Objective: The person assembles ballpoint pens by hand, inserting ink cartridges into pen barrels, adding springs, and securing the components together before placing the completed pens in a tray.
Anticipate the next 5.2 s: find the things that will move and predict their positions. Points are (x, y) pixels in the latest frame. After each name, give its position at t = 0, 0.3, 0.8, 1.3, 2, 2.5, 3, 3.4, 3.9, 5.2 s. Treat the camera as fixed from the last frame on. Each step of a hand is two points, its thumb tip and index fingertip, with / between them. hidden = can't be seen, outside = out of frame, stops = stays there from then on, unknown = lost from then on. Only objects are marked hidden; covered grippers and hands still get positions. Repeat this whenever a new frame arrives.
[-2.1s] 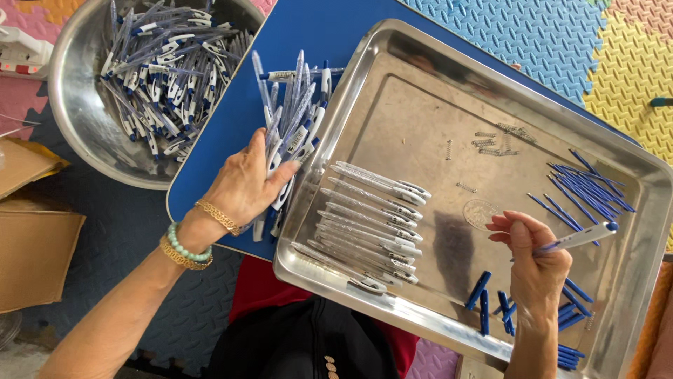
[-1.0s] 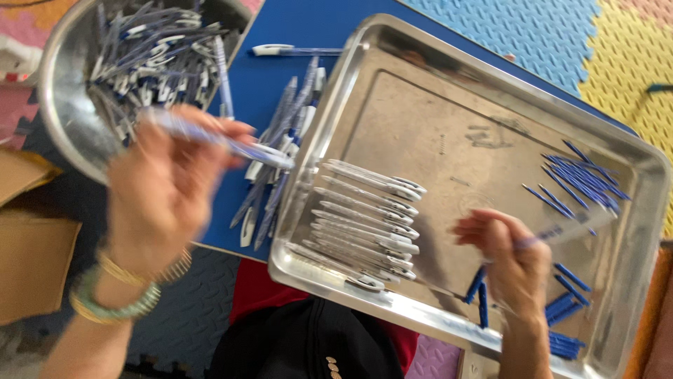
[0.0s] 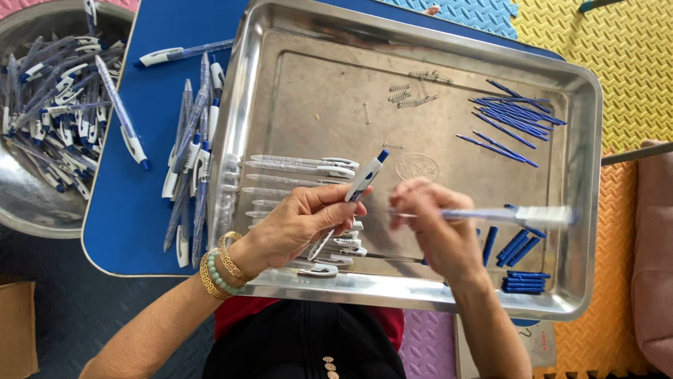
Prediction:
blue and white ballpoint pen: (486, 215) (452, 233) (450, 232) (454, 240) (473, 178) (559, 140) (533, 188) (561, 136) (583, 129) (484, 150)
clear pen with white clip: (348, 205) (350, 210) (350, 212) (348, 214) (355, 225) (338, 235) (356, 236) (352, 236) (342, 122) (310, 123)
clear pen with white clip: (123, 113) (123, 113) (123, 113) (123, 113) (123, 113) (123, 113) (123, 113) (123, 113) (123, 113) (112, 92)
blue pen plunger: hidden hidden hidden hidden hidden (467, 181) (476, 227) stops
thin blue ink refill: hidden hidden hidden hidden hidden (412, 200) (430, 196) (467, 176) (498, 155) (477, 173)
left hand: (354, 207)/(367, 193) (356, 211)/(369, 190) (354, 214)/(369, 193) (357, 217)/(366, 192) (364, 227)/(379, 199) (354, 241)/(371, 213) (364, 242)/(388, 218) (362, 239)/(384, 216) (371, 144)/(358, 135) (197, 108)/(183, 98)
right hand: (413, 198)/(397, 207) (373, 209)/(385, 203) (369, 207)/(381, 204) (369, 209)/(381, 208) (414, 186)/(400, 174) (486, 160)/(480, 174) (489, 210)/(476, 193) (513, 163)/(507, 173) (553, 144)/(547, 139) (477, 170)/(481, 174)

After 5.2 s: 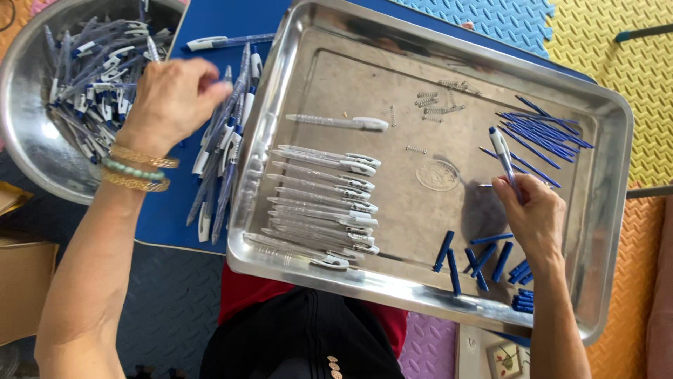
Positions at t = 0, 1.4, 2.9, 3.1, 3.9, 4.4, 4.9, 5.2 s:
blue and white ballpoint pen: (506, 163) (530, 165) (566, 268) (495, 195) (551, 239) (600, 166) (621, 168) (632, 169)
clear pen with white clip: (160, 69) (404, 219) (385, 243) (386, 256) (376, 241) (389, 188) (397, 123) (388, 116)
thin blue ink refill: (496, 185) (524, 187) stops
thin blue ink refill: hidden hidden hidden hidden (468, 215) (507, 180) (539, 162) (570, 181)
left hand: (233, 92)/(221, 82) (403, 225)/(418, 193) (394, 242)/(409, 220) (399, 254)/(418, 233) (382, 245)/(405, 237) (401, 195)/(416, 193) (421, 145)/(408, 140) (412, 141)/(396, 132)
right hand: (497, 183)/(500, 187) (462, 203)/(454, 205) (470, 222)/(456, 215) (441, 211)/(434, 204) (536, 243)/(541, 255) (538, 179)/(523, 182) (578, 162)/(566, 162) (591, 175)/(576, 178)

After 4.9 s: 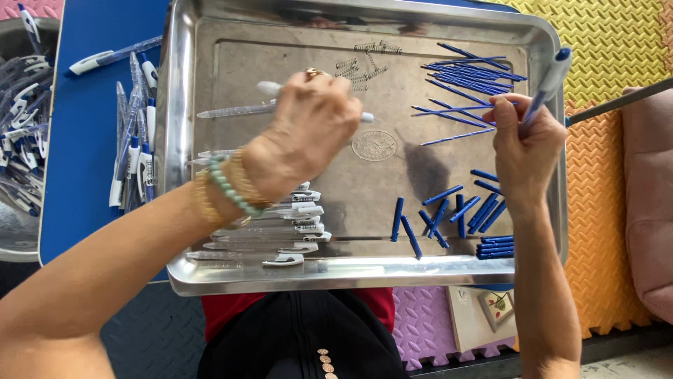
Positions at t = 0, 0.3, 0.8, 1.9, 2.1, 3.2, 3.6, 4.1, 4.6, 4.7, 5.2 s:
blue and white ballpoint pen: (543, 95) (556, 93) (603, 81) (319, 186) (329, 180) (384, 184) (308, 242) (403, 193) (403, 211) (403, 211) (405, 233)
clear pen with white clip: (316, 102) (302, 97) (249, 125) (223, 149) stops
clear pen with white clip: hidden hidden hidden hidden hidden (229, 190) (274, 184) (314, 220) (318, 226) stops
thin blue ink refill: (452, 111) (491, 123) (523, 96) (468, 104) stops
left hand: (347, 119)/(332, 117) (336, 116)/(317, 112) (258, 127)/(255, 117) (144, 125)/(137, 107) (140, 159)/(122, 131) (174, 208)/(165, 179) (274, 190)/(267, 158) (301, 215)/(313, 172) (310, 228)/(324, 194) (312, 230)/(323, 193) (319, 232)/(325, 192)
right hand: (501, 99)/(491, 101) (519, 109)/(507, 116) (549, 89)/(541, 97) (328, 198)/(323, 186) (340, 188)/(337, 179) (344, 162)/(330, 150) (300, 219)/(286, 199) (344, 192)/(355, 183) (328, 212)/(338, 204) (328, 214)/(337, 206) (324, 216)/(335, 218)

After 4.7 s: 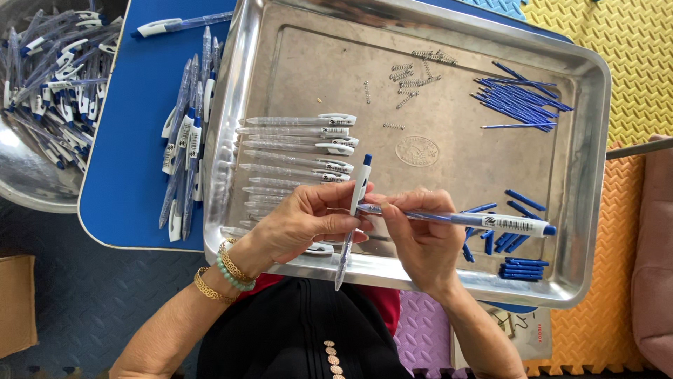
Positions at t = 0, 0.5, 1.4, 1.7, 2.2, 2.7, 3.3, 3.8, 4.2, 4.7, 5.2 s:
blue and white ballpoint pen: (457, 218) (455, 239) (519, 108) (513, 168) (473, 137) (468, 140) (559, 114) (580, 112) (597, 177) (523, 160) (442, 188)
clear pen with white clip: (353, 221) (354, 221) (354, 245) (340, 230) (375, 129) (383, 106) (372, 93) (301, 163) (295, 165) stops
clear pen with white clip: hidden hidden hidden hidden hidden hidden hidden hidden hidden (175, 92) (245, 146)
blue pen plunger: hidden hidden (433, 160) (471, 229) stops
thin blue ink refill: hidden hidden hidden hidden hidden (428, 145) (475, 125) (517, 125) stops
left hand: (358, 223)/(372, 189) (362, 226)/(371, 188) (366, 246)/(385, 211) (349, 234)/(369, 214) (388, 146)/(387, 150) (390, 121)/(397, 130) (374, 105)/(377, 110) (315, 172)/(323, 156) (180, 103)/(171, 86) (178, 85)/(169, 83) (242, 158)/(235, 146)
right hand: (379, 210)/(390, 203) (374, 211)/(385, 214) (467, 136)/(456, 152) (498, 189)/(498, 215) (448, 144)/(419, 139) (435, 141)/(422, 145) (513, 128)/(507, 135) (557, 119)/(550, 120) (630, 163)/(568, 156) (550, 143)/(508, 132) (414, 165)/(382, 160)

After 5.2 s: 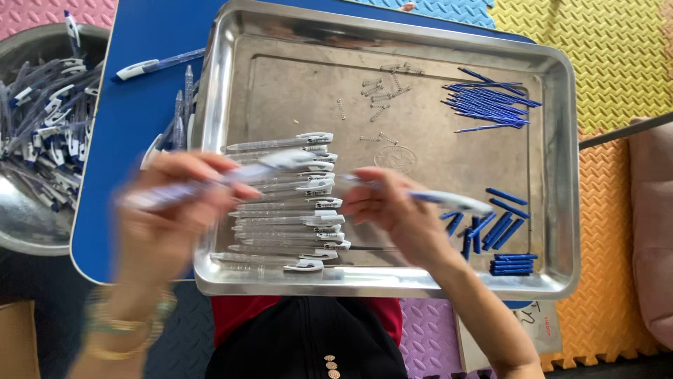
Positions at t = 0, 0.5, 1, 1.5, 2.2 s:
blue and white ballpoint pen: (419, 195) (433, 208) (442, 236) (429, 242) (469, 223)
clear pen with white clip: (219, 179) (335, 231) (337, 221) (335, 226) (328, 237)
left hand: (217, 191)/(209, 180) (331, 240)/(348, 209) (339, 223)/(356, 205) (342, 231)/(359, 201) (336, 241)/(351, 212)
right hand: (389, 176)/(359, 175) (374, 187)/(367, 182) (379, 224)/(368, 217) (358, 222)/(366, 220) (395, 195)/(379, 188)

